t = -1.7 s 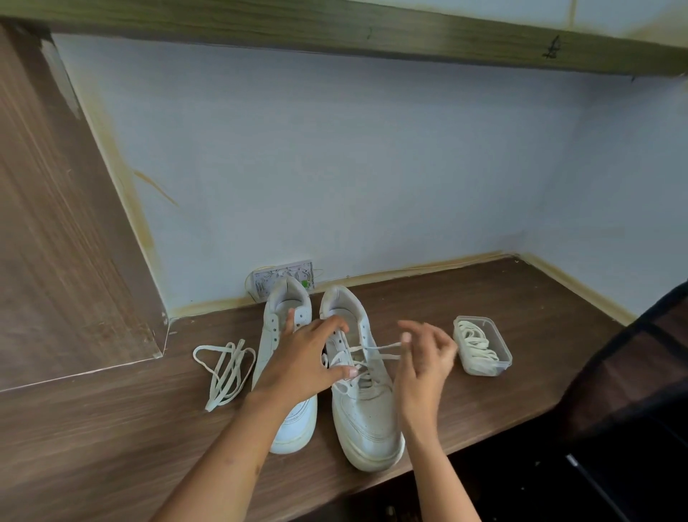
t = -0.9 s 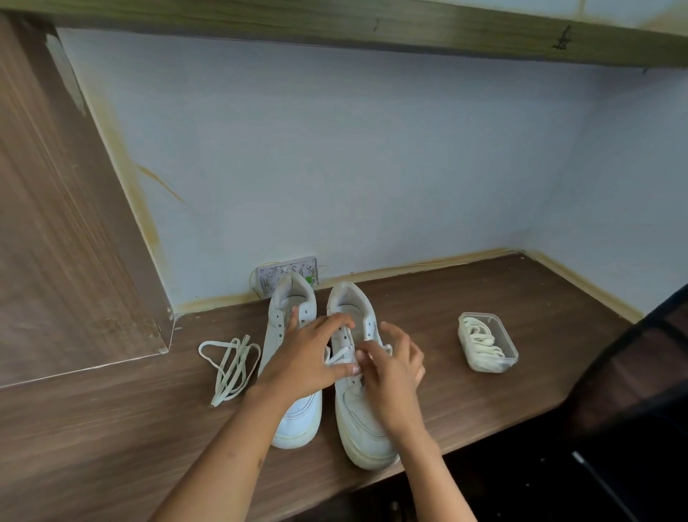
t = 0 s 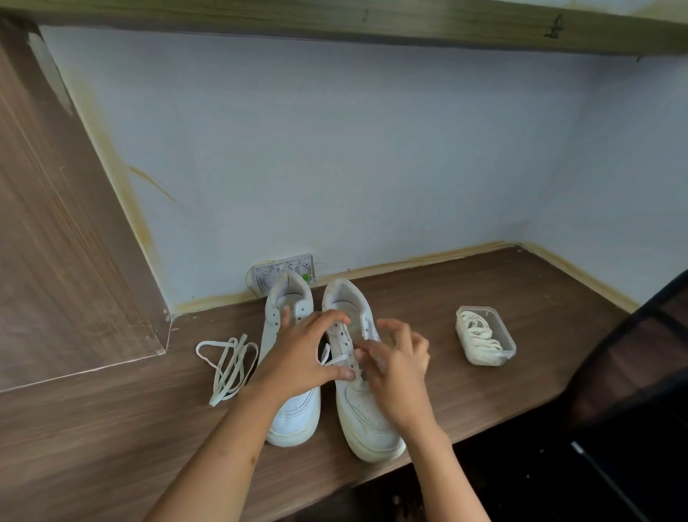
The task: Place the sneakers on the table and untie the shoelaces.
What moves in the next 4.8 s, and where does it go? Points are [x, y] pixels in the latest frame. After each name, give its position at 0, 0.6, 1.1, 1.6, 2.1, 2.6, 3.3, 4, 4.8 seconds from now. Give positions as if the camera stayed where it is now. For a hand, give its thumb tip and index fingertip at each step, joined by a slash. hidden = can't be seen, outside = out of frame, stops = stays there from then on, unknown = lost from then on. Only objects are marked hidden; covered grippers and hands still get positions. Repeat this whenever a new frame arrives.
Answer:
white sneaker: [358, 382] [357, 383] [366, 381] [367, 380] [365, 381] [359, 381] [369, 379] [368, 367] [371, 372]
old white shoelace: [349, 360] [350, 359] [372, 354] [373, 351] [367, 354] [349, 358] [391, 361] [387, 354] [388, 355]
left hand: [356, 372]/[347, 317] [351, 367]/[346, 318] [352, 368]/[347, 319] [355, 366]/[349, 316] [353, 366]/[347, 318] [355, 367]/[349, 317] [357, 336]/[356, 322] [358, 344]/[350, 359] [372, 343]/[369, 345]
right hand: [356, 351]/[350, 346] [362, 350]/[350, 338] [408, 333]/[397, 322] [409, 339]/[401, 338] [393, 344]/[381, 344] [360, 350]/[352, 349] [409, 370]/[420, 354] [353, 388]/[387, 359] [348, 395]/[388, 354]

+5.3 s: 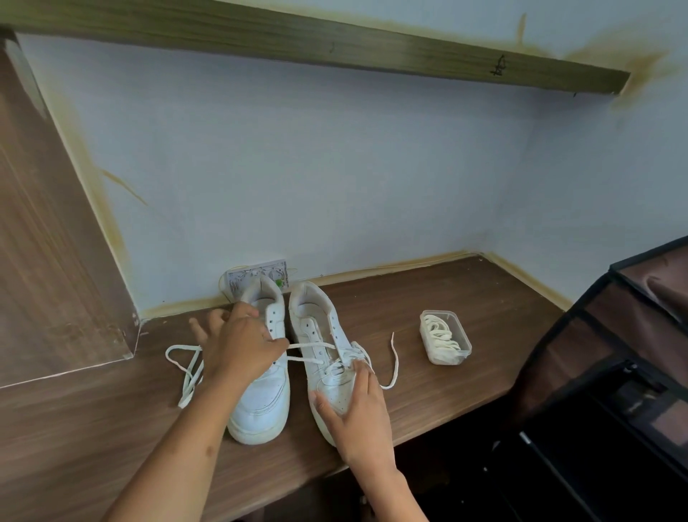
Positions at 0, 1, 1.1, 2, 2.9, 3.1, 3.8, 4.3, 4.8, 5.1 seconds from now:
left hand: [283, 337]/[273, 350] [304, 323]/[305, 316] [325, 340]/[323, 335] [304, 327]/[305, 310] [323, 341]/[324, 346] [336, 353]/[331, 360] [317, 350]/[305, 367] [331, 357]/[326, 362] [318, 332]/[316, 335] [282, 338]/[272, 339]
right hand: [317, 392]/[355, 353] [315, 390]/[352, 352] [316, 390]/[352, 352] [312, 388]/[349, 350] [310, 403]/[350, 348] [309, 403]/[351, 348] [303, 396]/[361, 374] [347, 364]/[358, 353] [311, 396]/[350, 353] [307, 396]/[346, 354]

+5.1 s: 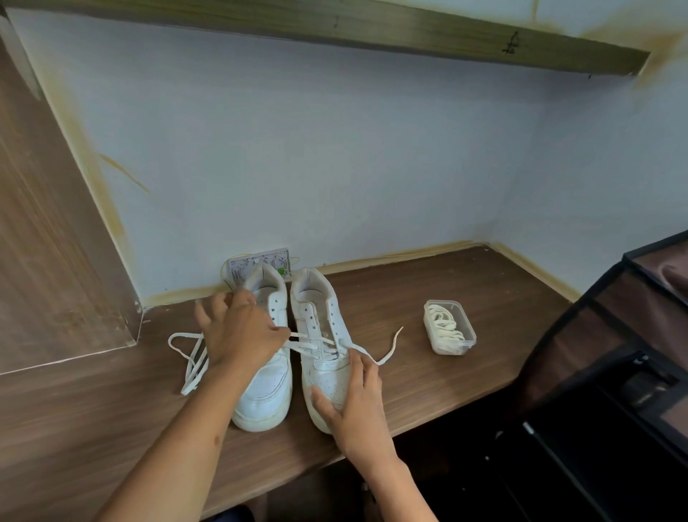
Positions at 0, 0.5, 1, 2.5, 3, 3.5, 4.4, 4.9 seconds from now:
old white shoelace: [326, 344] [337, 350] [311, 343] [311, 349] [321, 351] [320, 346] [338, 343] [311, 354]
left hand: [285, 326]/[274, 328] [318, 344]/[324, 343] [294, 306]/[296, 303] [320, 376]/[324, 310] [327, 386]/[322, 320] [327, 386]/[323, 310] stops
right hand: [309, 385]/[349, 343] [308, 388]/[345, 343] [308, 386]/[348, 339] [323, 357]/[327, 338] [359, 340]/[355, 331] [358, 336]/[350, 334] [389, 327]/[386, 324] [330, 349]/[324, 343]

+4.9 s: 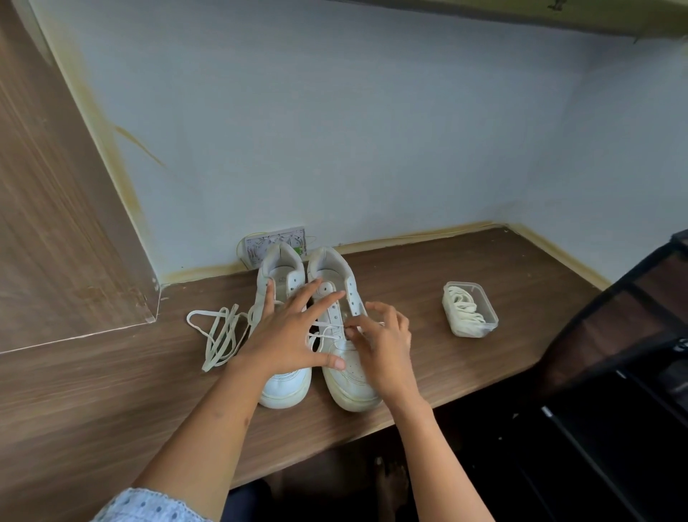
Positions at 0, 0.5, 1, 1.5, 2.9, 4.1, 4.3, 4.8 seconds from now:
white sneaker: [342, 332] [347, 337] [349, 335] [351, 333] [353, 317] stops
old white shoelace: [331, 334] [341, 330] [375, 328] [379, 338] [425, 328] [406, 332] [442, 360] [412, 330]
left hand: [347, 363]/[343, 286] [350, 363]/[344, 285] [355, 370]/[346, 285] [359, 358]/[352, 299] [358, 349]/[335, 326] [359, 359]/[344, 331] [359, 352]/[347, 322] [361, 352]/[345, 322]
right hand: [350, 329]/[343, 323] [366, 320]/[355, 308] [442, 327]/[433, 319] [408, 341]/[417, 322] [370, 328]/[374, 321] [429, 321]/[434, 313] [365, 328]/[367, 329] [410, 323]/[419, 318]

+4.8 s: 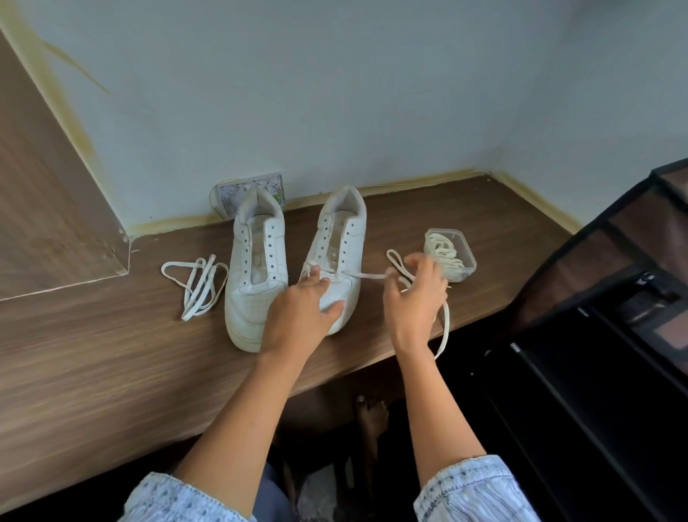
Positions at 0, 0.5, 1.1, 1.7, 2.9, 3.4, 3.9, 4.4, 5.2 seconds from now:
old white shoelace: [393, 274] [394, 266] [424, 286] [390, 299] [379, 310] [281, 340] [271, 245] [156, 261] [100, 297]
old white shoelace: [197, 284] [197, 284] [197, 284] [197, 284] [197, 284] [197, 284] [197, 284] [197, 284] [172, 290]
left hand: [343, 297]/[327, 269] [344, 295]/[327, 270] [342, 251]/[356, 257] [327, 249]/[343, 244] [355, 237]/[357, 241] [317, 197]/[328, 239] [274, 157]/[293, 186] [193, 115]/[218, 136] [175, 279]/[176, 293]
right hand: [391, 268]/[401, 263] [415, 293]/[409, 278] [351, 289]/[357, 288] [440, 288]/[432, 272] [357, 249]/[354, 228] [437, 181]/[427, 173] [396, 209]/[416, 197] [233, 236]/[226, 222] [184, 217]/[175, 235]

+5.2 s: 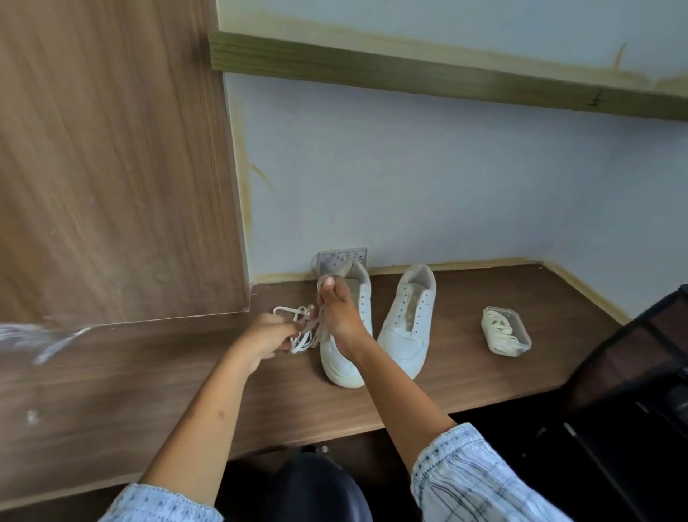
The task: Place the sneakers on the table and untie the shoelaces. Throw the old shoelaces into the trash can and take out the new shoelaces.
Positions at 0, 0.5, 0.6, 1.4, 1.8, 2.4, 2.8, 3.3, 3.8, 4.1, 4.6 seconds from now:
white sneaker: [409, 321] [409, 321] [409, 321] [409, 321] [409, 321] [409, 321] [409, 315] [420, 314] [426, 315] stops
white sneaker: [349, 321] [349, 321] [349, 321] [349, 321] [349, 321] [349, 321] [349, 322] [353, 318] [373, 320] stops
old white shoelace: [310, 325] [285, 314] [285, 314] [104, 516] outside outside hidden hidden hidden hidden hidden
old white shoelace: [298, 328] [292, 326] [291, 326] [127, 511] outside outside hidden hidden hidden hidden hidden
left hand: [309, 321]/[306, 330] [282, 300]/[282, 300] [278, 300]/[286, 304] [100, 437]/[167, 444] [52, 517]/outside [192, 421]/[211, 414] [342, 364]/[335, 341] [382, 349]/[339, 313] [406, 353]/[361, 314] stops
right hand: [326, 279]/[318, 290] [294, 312]/[310, 302] [291, 309]/[299, 307] [159, 467]/[142, 461] outside [208, 426]/[195, 421] [376, 358]/[369, 342] [418, 360]/[418, 329] [519, 325]/[509, 321] [518, 330]/[522, 325] [530, 323]/[532, 317]

